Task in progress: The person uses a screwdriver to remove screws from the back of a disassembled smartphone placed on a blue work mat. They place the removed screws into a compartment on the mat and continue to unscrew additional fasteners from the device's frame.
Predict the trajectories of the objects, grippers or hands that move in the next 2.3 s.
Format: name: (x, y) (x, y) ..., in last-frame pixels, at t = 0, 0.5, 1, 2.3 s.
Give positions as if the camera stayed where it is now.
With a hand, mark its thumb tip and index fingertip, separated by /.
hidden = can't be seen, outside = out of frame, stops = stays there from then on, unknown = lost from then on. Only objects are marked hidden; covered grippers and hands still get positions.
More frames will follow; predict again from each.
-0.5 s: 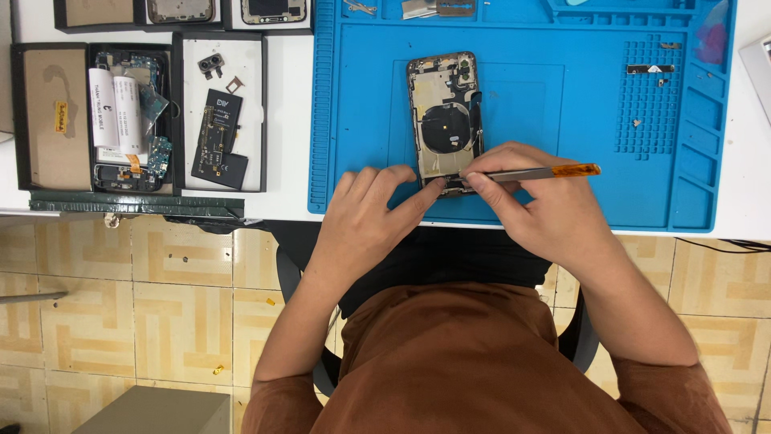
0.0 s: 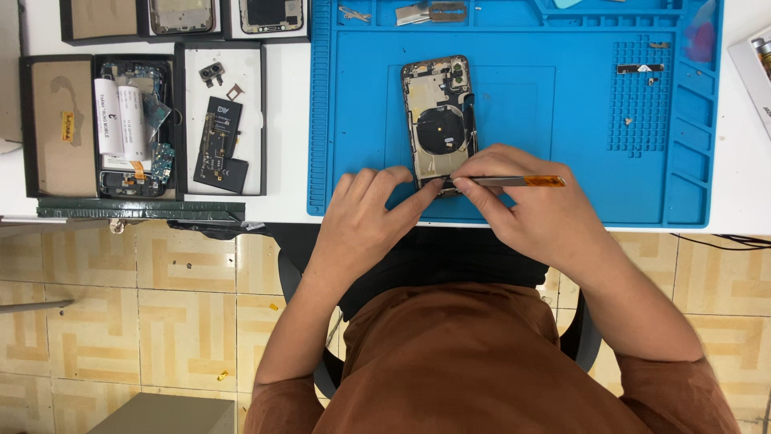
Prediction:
metal tweezers with orange-taped end: (506, 181) (502, 175) (503, 171) outside
right hand: (466, 180)/(456, 188) (463, 180)/(457, 186) (463, 181)/(459, 182) outside

